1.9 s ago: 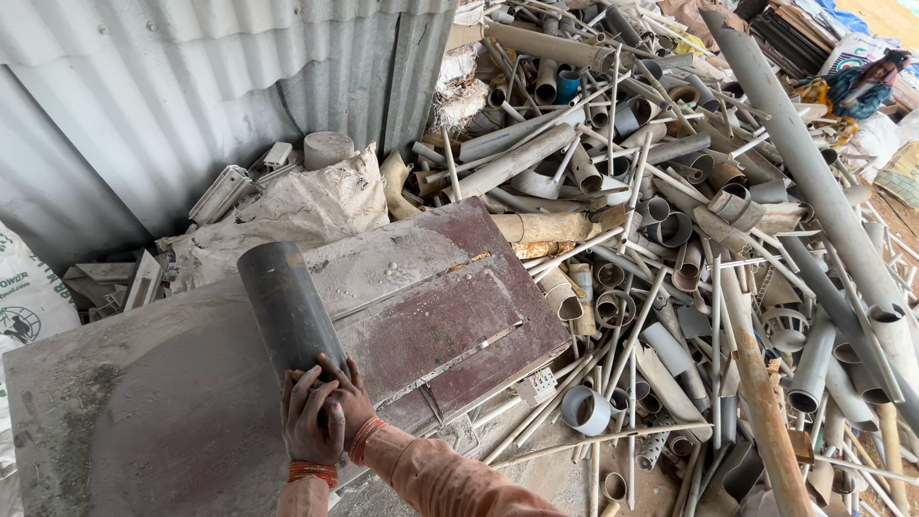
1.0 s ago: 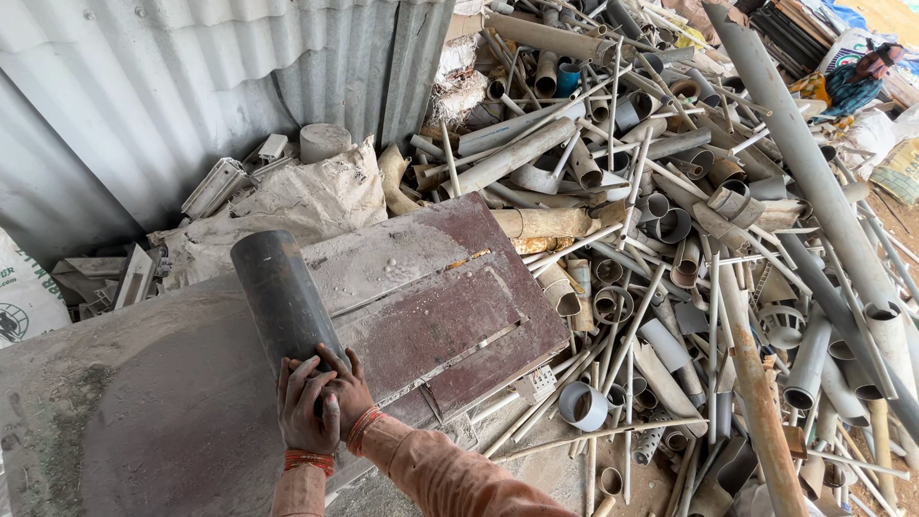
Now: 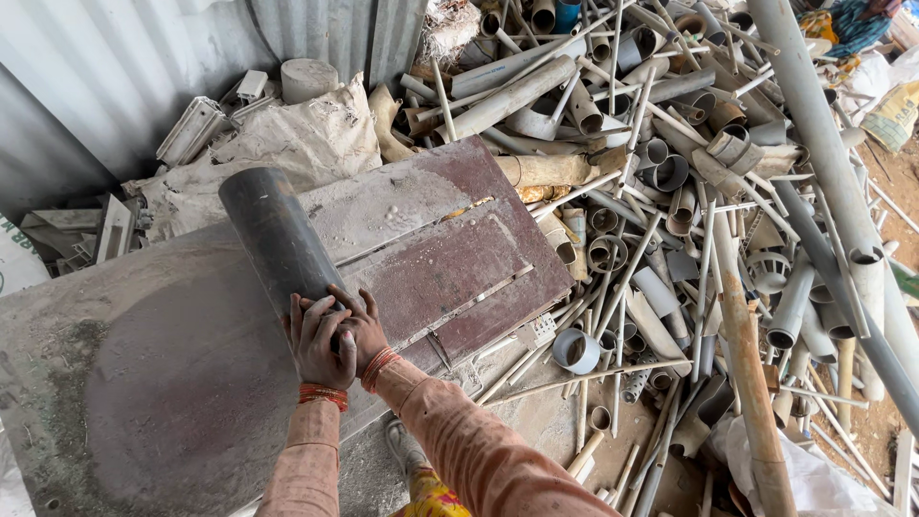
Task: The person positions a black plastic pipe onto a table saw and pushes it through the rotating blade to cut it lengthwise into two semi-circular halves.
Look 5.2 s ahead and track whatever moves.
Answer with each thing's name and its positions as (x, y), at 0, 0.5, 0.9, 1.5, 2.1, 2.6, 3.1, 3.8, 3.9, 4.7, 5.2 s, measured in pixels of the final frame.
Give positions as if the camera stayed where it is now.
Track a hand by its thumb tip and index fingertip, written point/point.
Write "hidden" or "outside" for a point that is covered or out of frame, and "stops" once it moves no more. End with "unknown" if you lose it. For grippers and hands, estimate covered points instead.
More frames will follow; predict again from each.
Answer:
black plastic pipe: (281, 246) (289, 239) (286, 237) (278, 232) (275, 225) (277, 232) (280, 244) (268, 210) (261, 199) (344, 378) (397, 480)
left hand: (346, 330)/(346, 312) (351, 325)/(350, 309) (348, 324)/(343, 308) (343, 315)/(342, 299) (339, 310)/(338, 296) (331, 315)/(336, 304) (317, 337)/(318, 315) (302, 294)/(304, 278) (303, 285)/(303, 271) (281, 515)/(289, 499) outside
right hand: (316, 347)/(302, 319) (318, 350)/(308, 303) (319, 345)/(306, 310) (315, 332)/(304, 302) (313, 327)/(300, 296) (312, 337)/(297, 305) (309, 354)/(302, 331) (296, 315)/(286, 290) (293, 310)/(284, 282) (398, 471)/(356, 458) outside

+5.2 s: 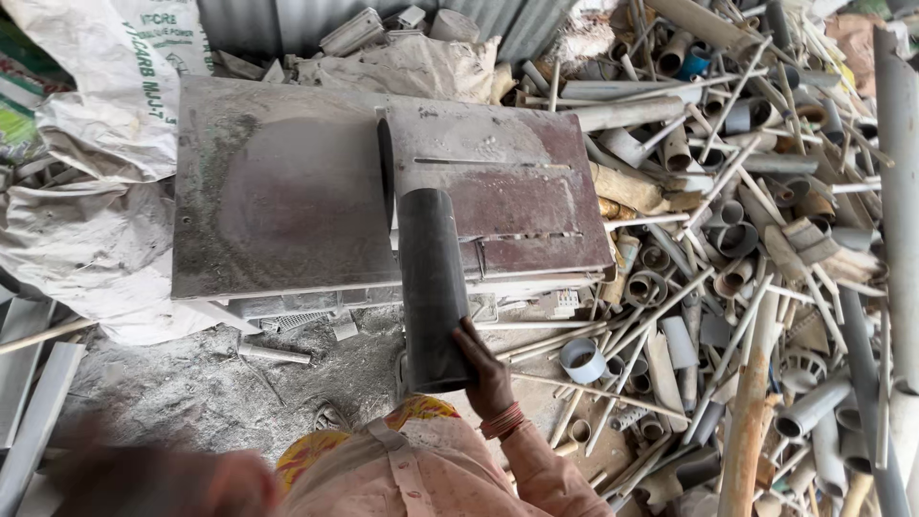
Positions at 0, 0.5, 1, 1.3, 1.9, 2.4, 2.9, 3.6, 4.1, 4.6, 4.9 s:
black plastic pipe: (434, 290) (449, 293) (460, 290) (446, 262) (447, 234) (440, 236) (437, 232) (418, 230) (408, 230) stops
left hand: (276, 421)/(250, 367) (492, 368)/(434, 315) (439, 321)/(433, 289) (429, 315)/(419, 289) (459, 312)/(442, 288) (456, 319)/(444, 301) (448, 317)/(434, 298) (419, 326)/(399, 295) (398, 355)/(399, 326) (395, 352)/(395, 334) (403, 348)/(402, 332)
right hand: (460, 361)/(454, 330) (486, 351)/(489, 323) (495, 341)/(494, 294) (448, 295)/(454, 282) (451, 296)/(451, 281) (459, 315)/(453, 296) (447, 315)/(441, 294) (413, 316)/(413, 302) (409, 316)/(407, 304) (406, 314)/(404, 305) (414, 312)/(411, 303)

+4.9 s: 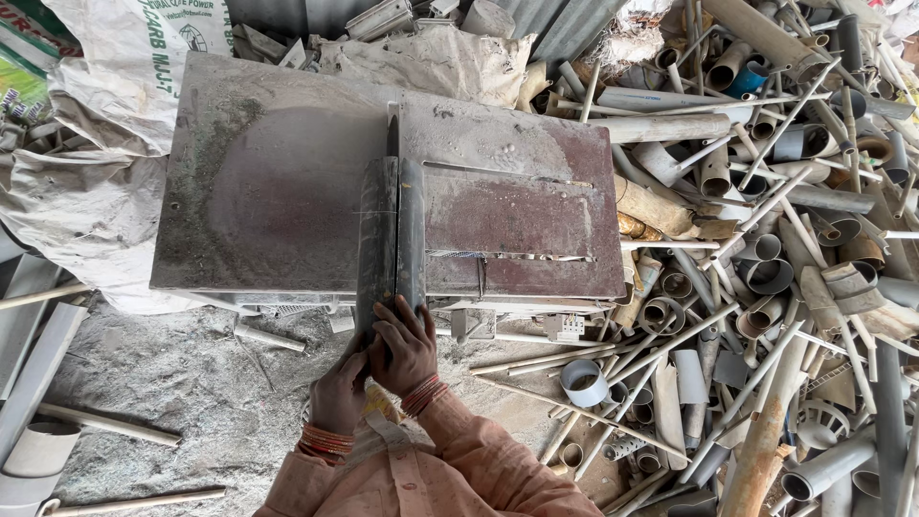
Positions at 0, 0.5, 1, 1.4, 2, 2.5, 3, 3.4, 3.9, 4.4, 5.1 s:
black plastic pipe: (391, 241) (390, 243) (389, 239) (388, 235) (385, 230) (383, 222) (387, 213) (386, 208) (390, 205) (391, 203) (392, 196)
left hand: (369, 366)/(370, 350) (365, 370)/(366, 351) (370, 365)/(376, 323) (367, 362)/(374, 318) (367, 353)/(374, 311) (364, 347)/(373, 306) (362, 336)/(370, 295) (367, 335)/(376, 292) (366, 325)/(374, 288) (368, 322)/(375, 286) (368, 318)/(375, 273)
right hand: (379, 336)/(378, 325) (374, 340)/(371, 328) (372, 335)/(371, 318) (370, 331)/(370, 316) (371, 323)/(370, 310) (367, 317)/(369, 300) (366, 308)/(366, 292) (374, 305)/(373, 285) (372, 305)/(372, 282) (373, 301)/(373, 278) (374, 295)/(374, 270)

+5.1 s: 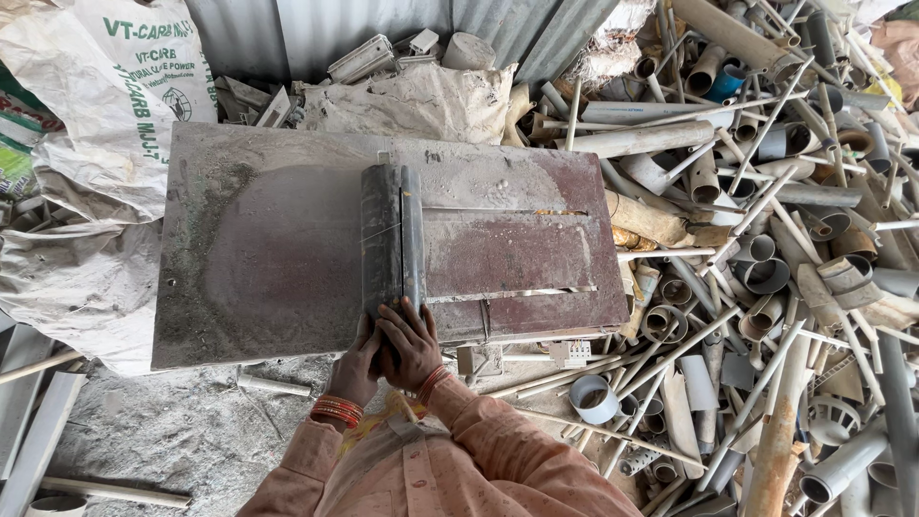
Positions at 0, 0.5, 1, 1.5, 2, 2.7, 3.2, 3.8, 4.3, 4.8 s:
black plastic pipe: (392, 241) (392, 238) (392, 228) (391, 222) (391, 221) (389, 214) (390, 211) (389, 208) (389, 204) (388, 200)
left hand: (379, 366)/(382, 320) (380, 359)/(383, 317) (380, 356)/(384, 309) (381, 350)/(386, 304) (381, 344)/(383, 301) (380, 336)/(386, 301) (378, 337)/(384, 301) (378, 333)/(384, 301) (378, 327)/(385, 296) (377, 322)/(383, 293)
right hand: (384, 346)/(382, 321) (388, 340)/(384, 315) (388, 334)/(383, 307) (389, 327)/(382, 300) (390, 324)/(381, 295) (387, 316)/(381, 288) (386, 312)/(379, 286) (387, 308)/(378, 283) (386, 302)/(379, 279) (387, 298)/(378, 274)

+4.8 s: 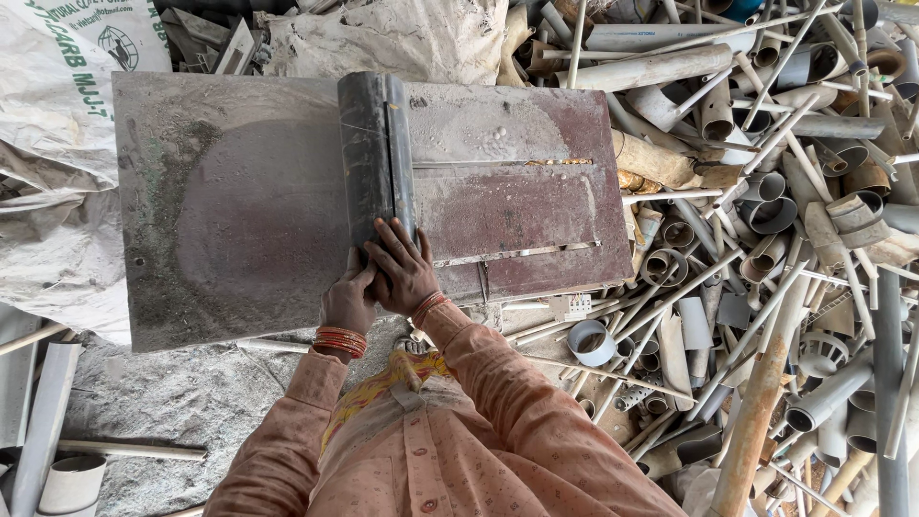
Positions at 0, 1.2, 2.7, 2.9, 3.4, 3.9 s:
black plastic pipe: (376, 158) (375, 153) (377, 149) (379, 144) (379, 139) (380, 134)
left hand: (371, 293)/(376, 262) (373, 286)/(371, 252) (371, 279)/(368, 243) (374, 275)/(370, 238) (378, 272)/(370, 233) (376, 260)/(371, 223)
right hand: (380, 270)/(369, 244) (370, 264)/(363, 235) (381, 249)/(376, 217) (384, 249)/(377, 215) (383, 244)/(375, 213) (383, 240)/(375, 205)

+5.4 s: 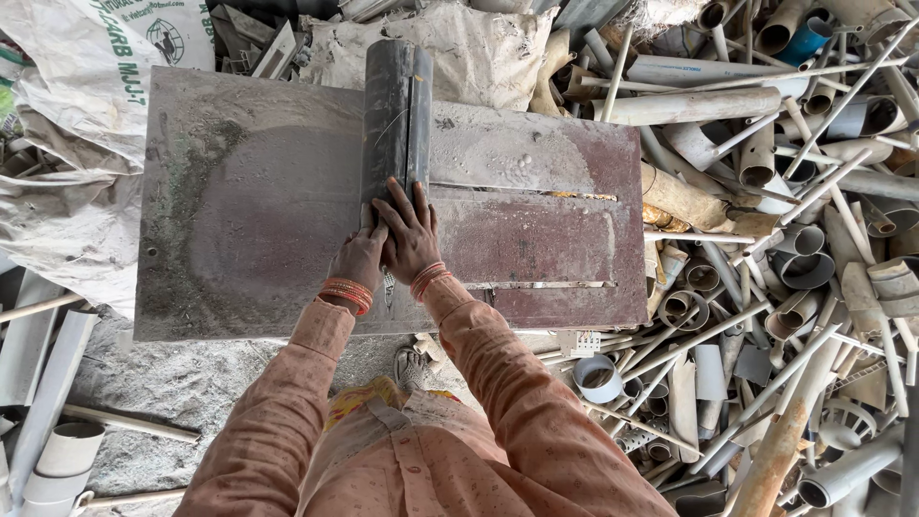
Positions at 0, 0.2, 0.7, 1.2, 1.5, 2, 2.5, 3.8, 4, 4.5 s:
black plastic pipe: (396, 126) (395, 123) (383, 111) (357, 133) (355, 128) (352, 128) (346, 151) (295, 295) (226, 341) (367, 381)
black plastic pipe half: hidden hidden hidden (388, 155) (382, 176) (383, 191) (463, 204) (498, 286) (501, 293) (505, 307)
left hand: (381, 263)/(386, 215) (380, 257)/(387, 211) (363, 243)/(365, 205) (359, 243)/(343, 192) (368, 230)/(344, 200) (356, 217)/(346, 223) (330, 230)/(323, 237) (304, 352)/(317, 354) (254, 403)/(290, 403) (337, 420)/(328, 412)
right hand: (383, 230)/(378, 201) (384, 227)/(377, 198) (366, 217)/(355, 179) (437, 230)/(448, 207) (376, 282)/(388, 260) (356, 307)/(362, 287) (499, 284)/(504, 284) (522, 346)/(529, 330) (510, 362)/(514, 346) (411, 405)/(413, 387)

